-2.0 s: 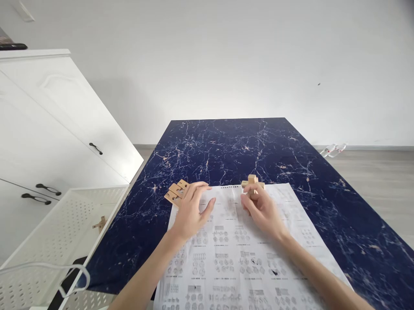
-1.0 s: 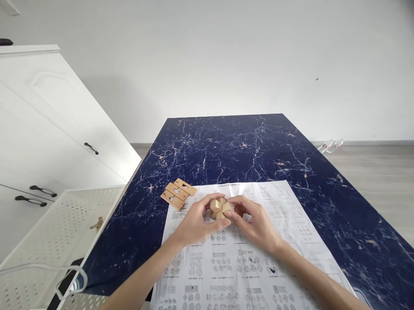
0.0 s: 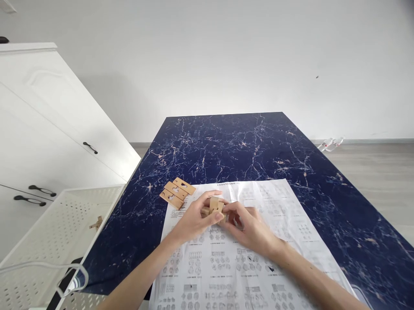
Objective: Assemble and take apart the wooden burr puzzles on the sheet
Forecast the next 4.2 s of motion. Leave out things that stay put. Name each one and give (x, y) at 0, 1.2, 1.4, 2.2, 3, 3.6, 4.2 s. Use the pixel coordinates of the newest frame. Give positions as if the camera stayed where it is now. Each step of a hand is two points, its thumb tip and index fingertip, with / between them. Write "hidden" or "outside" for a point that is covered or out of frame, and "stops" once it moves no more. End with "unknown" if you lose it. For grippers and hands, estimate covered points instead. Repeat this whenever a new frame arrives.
pale notched wooden block: (217, 207) (216, 214) (214, 219) (212, 205) (225, 217) (215, 211) (211, 210)
pale notched wooden block: (220, 207) (222, 210) (222, 212) (226, 207) (230, 201) (236, 211) (222, 202)
pale notched wooden block: (214, 207) (205, 222) (200, 225) (214, 210) (214, 210) (214, 210) (212, 205)
left hand: (226, 213)/(224, 194) (220, 202)/(231, 200) (219, 204)/(229, 210) (216, 198)/(221, 198) (230, 226)/(234, 215) (213, 200)/(212, 206) (231, 227)/(216, 188)
right hand: (223, 220)/(224, 215) (226, 212)/(219, 207) (225, 215)/(219, 213) (232, 196)/(231, 196) (233, 192)/(240, 210) (243, 199)/(258, 206) (228, 203)/(223, 194)

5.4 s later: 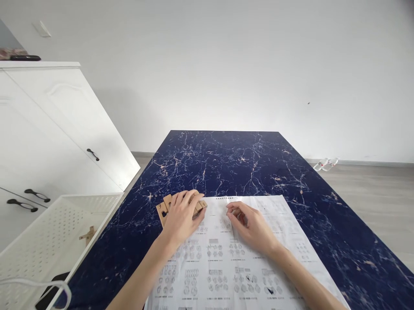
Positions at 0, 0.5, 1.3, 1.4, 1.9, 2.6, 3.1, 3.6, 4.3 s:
notched flat wooden piece: (168, 202) (168, 202) (168, 202) (168, 202) (168, 202) (168, 202) (168, 202) (168, 202) (167, 216)
flat wooden piece with closed slot: (175, 197) (175, 197) (175, 197) (175, 197) (175, 197) (175, 197) (175, 197) (175, 197) (173, 212)
pale notched wooden block: (195, 203) (186, 205) stops
pale notched wooden block: (199, 205) (191, 203) stops
left hand: (203, 207)/(205, 197) (208, 222)/(214, 229) (205, 233)/(203, 246) (205, 233)/(203, 246) (205, 233)/(204, 245) (206, 233)/(203, 246) (206, 235)/(204, 247) (194, 217)/(195, 222) (180, 216)/(171, 198)
right hand: (229, 213)/(227, 212) (229, 213)/(226, 216) (231, 218)/(245, 226) stops

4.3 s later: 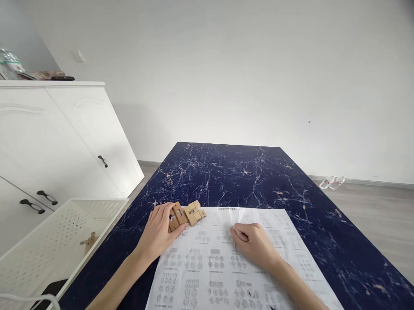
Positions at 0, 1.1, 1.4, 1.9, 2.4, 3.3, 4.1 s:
notched flat wooden piece marked 3: (168, 222) (223, 245) (217, 236) (214, 230) (219, 213) (224, 222) (223, 223)
notched flat wooden piece: (173, 220) (233, 244) (232, 236) stops
flat wooden piece with closed slot: (180, 214) (244, 244) (243, 236) (239, 229) (242, 221) (238, 218) (234, 216)
left hand: (184, 223)/(177, 205) (247, 268)/(239, 223) (231, 265)/(228, 220) (220, 256)/(220, 215) (224, 229)/(218, 197) (223, 217)/(229, 223) (221, 217)/(222, 226)
right hand: (235, 230)/(249, 239) (236, 223)/(248, 231) (231, 237)/(232, 226) (234, 252)/(230, 218) (235, 236)/(237, 209) (235, 242)/(236, 207) (236, 245)/(235, 208)

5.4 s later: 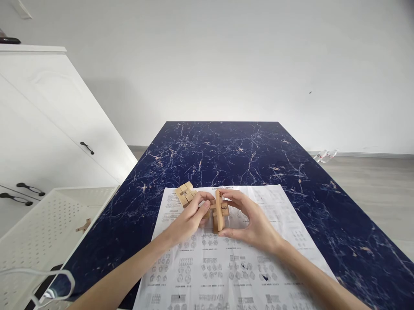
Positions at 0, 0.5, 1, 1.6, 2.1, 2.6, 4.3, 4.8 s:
notched flat wooden piece marked 3: (219, 208) (223, 210) (224, 205) (206, 183) (208, 186) (215, 193) stops
notched flat wooden piece: (217, 224) (217, 224) (217, 224) (223, 204) (229, 199) (224, 207) hidden hidden
flat wooden piece with closed slot: (219, 212) (214, 211) (215, 208) (204, 188) (208, 196) (214, 204) stops
left hand: (213, 200)/(214, 204) (214, 199)/(212, 200) (215, 198)/(213, 212) (203, 188)/(206, 191) (219, 202)/(222, 200) (225, 210)/(226, 210) (225, 210)/(217, 197) (226, 213)/(216, 208)
right hand: (217, 235)/(221, 197) (213, 235)/(218, 199) (218, 235)/(222, 187) (220, 218)/(226, 188) (232, 207)/(222, 189) (219, 225)/(221, 188) unknown

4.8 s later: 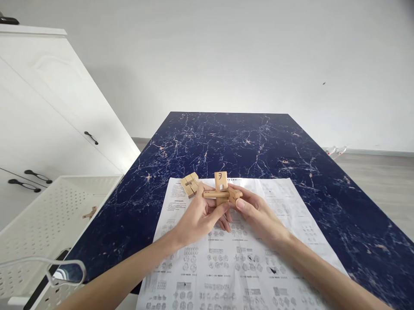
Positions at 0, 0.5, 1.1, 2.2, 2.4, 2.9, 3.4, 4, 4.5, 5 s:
notched flat wooden piece marked 3: (221, 184) (219, 185) (219, 186) (219, 187) (222, 186) (225, 185) (222, 188) (225, 193) (247, 177) (281, 168)
notched flat wooden piece: hidden (233, 195) (232, 196) (225, 201) (225, 201) (229, 198) (228, 203) (228, 205) (246, 180) (280, 167)
flat wooden piece with closed slot: (219, 195) (218, 195) (218, 197) (225, 197) (229, 196) (225, 197) (225, 201) (227, 201) (246, 177) (281, 168)
left hand: (234, 203)/(223, 198) (231, 201)/(222, 197) (229, 198)/(221, 199) (219, 189)/(222, 196) (219, 190)/(224, 190) (230, 206)/(222, 178) (221, 212)/(219, 171) (219, 210)/(224, 181) (222, 204)/(217, 174) (222, 205)/(220, 178)

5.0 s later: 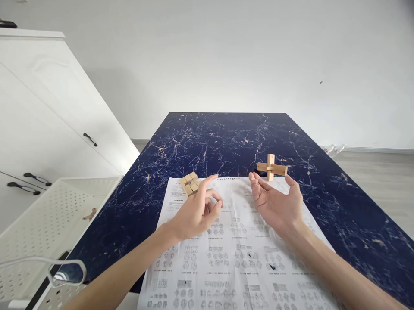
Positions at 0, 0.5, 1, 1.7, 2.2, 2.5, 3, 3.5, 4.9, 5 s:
pale notched wooden block: (185, 185) (197, 186) (200, 183) (205, 203) (201, 175) (208, 179) (210, 179) (212, 192) (217, 204) (217, 204)
pale notched wooden block: (195, 179) (202, 184) (203, 184) (224, 202) (233, 193) (233, 199) (229, 187) (225, 187) (224, 202) (224, 202)
pale notched wooden block: (190, 183) (199, 185) (202, 184) (219, 197) stops
left hand: (221, 204)/(219, 176) (208, 188)/(207, 176) (205, 190)/(205, 173) (220, 226)/(214, 191) (207, 179)/(209, 181) (207, 176)/(217, 184) (215, 185)/(213, 190) (213, 180)/(213, 193) (235, 221)/(231, 197) (234, 223)/(231, 198)
right hand: (282, 173)/(261, 173) (259, 177)/(257, 184) (255, 179)/(254, 186) (224, 212)/(224, 188) (225, 204)/(232, 184) (231, 195)/(235, 204) (235, 192)/(231, 189) (235, 193)/(224, 188) (226, 198)/(234, 210) (226, 198)/(235, 211)

